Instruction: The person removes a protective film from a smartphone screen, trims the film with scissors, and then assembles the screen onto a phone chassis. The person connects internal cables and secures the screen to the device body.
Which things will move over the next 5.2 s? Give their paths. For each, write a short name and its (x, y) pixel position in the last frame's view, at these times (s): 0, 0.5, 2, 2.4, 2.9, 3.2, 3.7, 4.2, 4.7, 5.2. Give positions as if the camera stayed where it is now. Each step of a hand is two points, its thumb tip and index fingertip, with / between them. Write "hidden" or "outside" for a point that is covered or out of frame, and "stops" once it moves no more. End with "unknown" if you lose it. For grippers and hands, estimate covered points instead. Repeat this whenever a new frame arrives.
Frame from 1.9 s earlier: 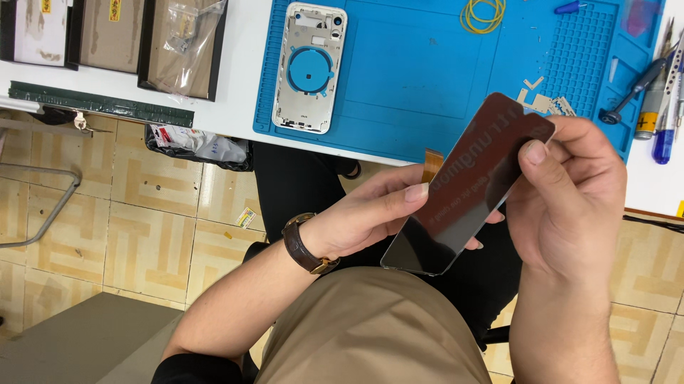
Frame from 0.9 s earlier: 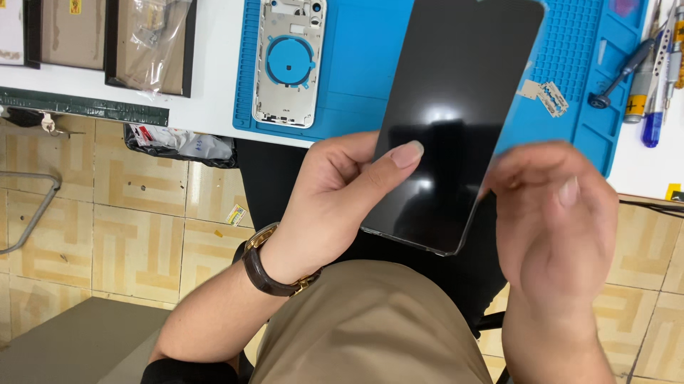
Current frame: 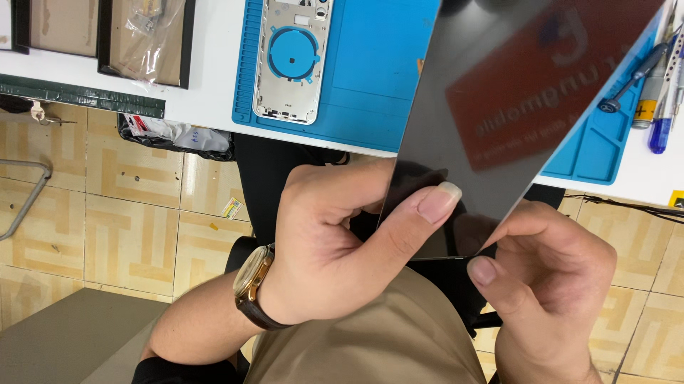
smartphone screen panel with orange flex cable: (508, 107) (524, 100) (423, 165) (405, 151) (462, 163) (527, 190) (608, 183) (617, 186) (605, 179) (606, 189)
left hand: (438, 197)/(396, 245) (447, 214)/(390, 258) (367, 191)/(365, 184) (424, 233)/(396, 81) (420, 188)/(485, 98) (512, 173)/(613, 162) (572, 158)/outside (524, 167)/(587, 220) (518, 150)/(566, 229) (516, 171)/(594, 183)
right hand: (472, 261)/(477, 240) (472, 261)/(479, 246) (440, 193)/(449, 192) (438, 202)/(438, 189) (652, 187)/(577, 173) (616, 224)/(511, 162) (612, 232)/outside (676, 268)/outside (572, 288)/outside (593, 364)/outside

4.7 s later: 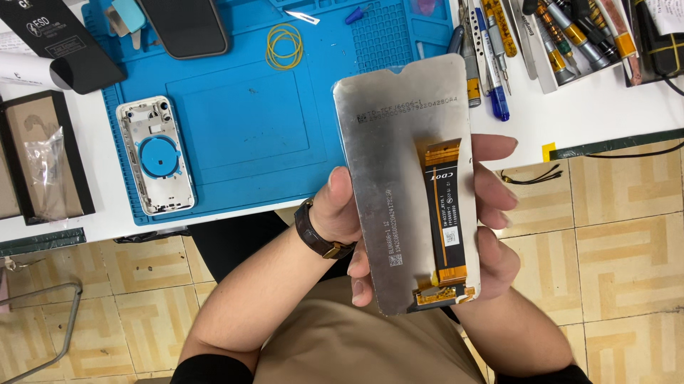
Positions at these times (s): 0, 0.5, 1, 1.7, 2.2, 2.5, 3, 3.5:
smartphone screen panel with orange flex cable: (409, 183) (425, 188) (431, 190) (452, 189) (435, 189) (429, 190) (376, 187) (267, 157)
left hand: (338, 180)/(390, 240) (345, 197)/(431, 179) (344, 203)/(428, 189) (354, 197)/(433, 196) (341, 176)/(386, 273) (338, 174)/(374, 270) (356, 181)/(367, 181) (239, 151)/(250, 134)
right hand: (397, 297)/(511, 179) (461, 356)/(536, 176) (549, 171)/(565, 211) (558, 225)/(603, 192) (523, 267)/(543, 243) (507, 260)/(544, 235) (447, 229)/(364, 202) (411, 202)/(411, 164)

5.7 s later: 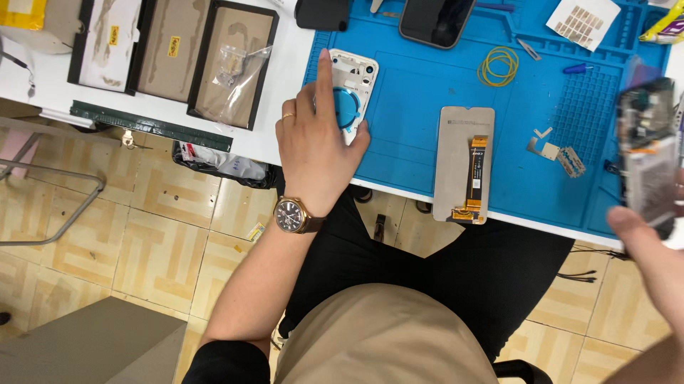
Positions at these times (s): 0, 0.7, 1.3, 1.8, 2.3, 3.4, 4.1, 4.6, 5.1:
smartphone screen panel with orange flex cable: (464, 164) (464, 164) (464, 164) (464, 164) (464, 164) (474, 184) (457, 209) (521, 238) (521, 243)
black phone chassis with battery and circuit board: (649, 160) (501, 155) (472, 105) (418, 105) (356, 96) (396, 103) (423, 109) (500, 127) (433, 147)
white phone back housing: (344, 105) (351, 93) stops
left hand: (362, 128)/(323, 62) (408, 155)/(448, 124) (438, 135)/(437, 88) (423, 159)/(418, 110) (325, 128)/(369, 102) (380, 173)/(378, 94) (407, 217)/(376, 83) (464, 251)/(410, 85) (431, 255)/(393, 87)
right hand: (611, 212)/(666, 168) (548, 231)/(459, 165) (480, 173)/(477, 149) (415, 195)/(433, 158) (492, 241)/(449, 236) (445, 251)/(462, 186) (437, 278)/(458, 197) (483, 285)/(482, 240) (494, 299)/(514, 204)

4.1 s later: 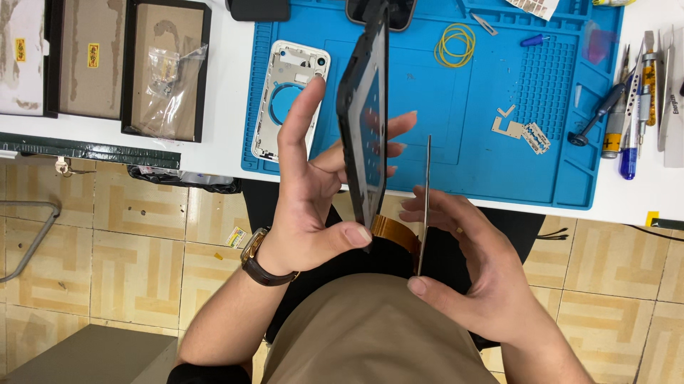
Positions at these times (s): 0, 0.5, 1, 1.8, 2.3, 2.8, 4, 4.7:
smartphone screen panel with orange flex cable: (425, 208) (482, 232) (497, 239) (498, 237) (601, 287) (537, 298) (473, 203) (420, 192)
black phone chassis with battery and circuit board: (366, 128) (460, 144) (376, 172) (398, 187) (449, 270) (474, 284) (431, 187) (401, 184)
left hand: (367, 242)/(318, 92) (432, 268)/(354, 92) (395, 286)/(337, 94) (414, 317)/(332, 107) (461, 320)/(407, 166) (465, 327)/(428, 176) (451, 299)/(405, 141) (375, 232)/(445, 165)
right hand: (412, 284)/(425, 196) (458, 283)/(454, 236) (470, 298)/(480, 199) (469, 296)/(480, 196) (503, 308)/(529, 196) (475, 315)/(498, 206) (451, 297)/(473, 201) (470, 273)/(488, 205)

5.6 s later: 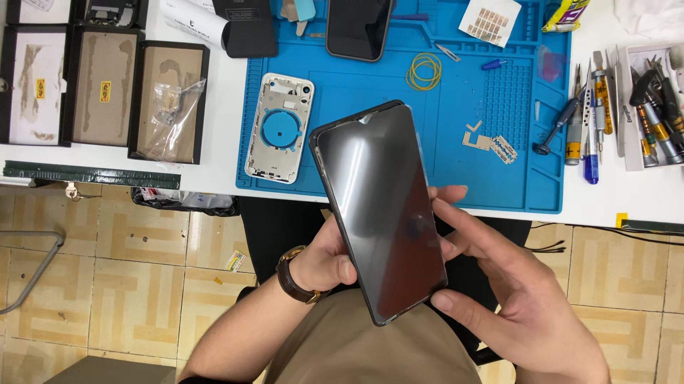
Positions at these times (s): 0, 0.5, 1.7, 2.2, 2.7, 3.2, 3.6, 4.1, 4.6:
smartphone screen panel with orange flex cable: (381, 211) (401, 238) (432, 269) (429, 280) (379, 227) (395, 198) hidden hidden hidden
black phone chassis with battery and circuit board: (377, 211) (400, 238) (432, 267) (429, 277) (377, 226) (393, 198) (463, 160) (433, 187) (430, 184)
left hand: (355, 274)/(403, 198) (358, 278)/(430, 227) (377, 314)/(425, 297) (373, 322)/(408, 308) (342, 289)/(438, 243) (365, 256)/(409, 218) (459, 232)/(422, 149) (382, 168)/(440, 161) (422, 196)/(461, 182)
right hand: (436, 303)/(443, 210) (471, 266)/(477, 199) (422, 309)/(507, 194) (459, 274)/(487, 202) unknown

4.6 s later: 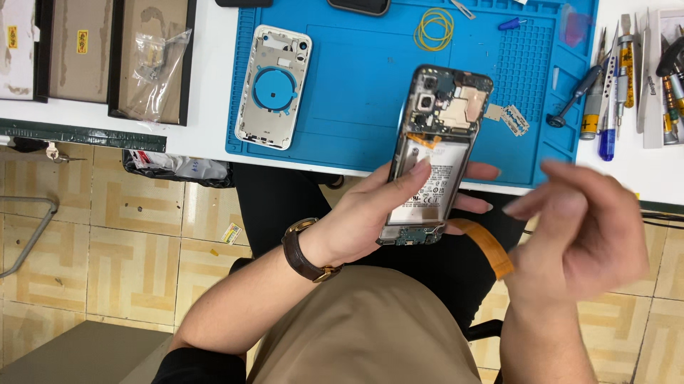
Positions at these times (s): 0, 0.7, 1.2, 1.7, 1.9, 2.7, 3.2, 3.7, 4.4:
black phone chassis with battery and circuit board: (434, 156) (439, 139) (419, 138) (426, 161) (447, 194) (458, 221) (454, 222) (449, 228) (451, 232)
left hand: (425, 168)/(467, 155) (440, 170)/(498, 157) (414, 143)/(472, 132) (422, 200)/(471, 171) (438, 261)/(469, 205) (450, 266)/(470, 235) (451, 278)/(468, 234) (449, 294)/(467, 251) (448, 297)/(463, 261)
right hand: (556, 198)/(538, 180) (427, 252)/(449, 247) (422, 246)/(431, 236) (445, 254)/(450, 235) (478, 208)/(495, 202) (476, 221)/(503, 178) (470, 222)/(498, 181) (473, 228)/(498, 183) (473, 236)/(499, 174)

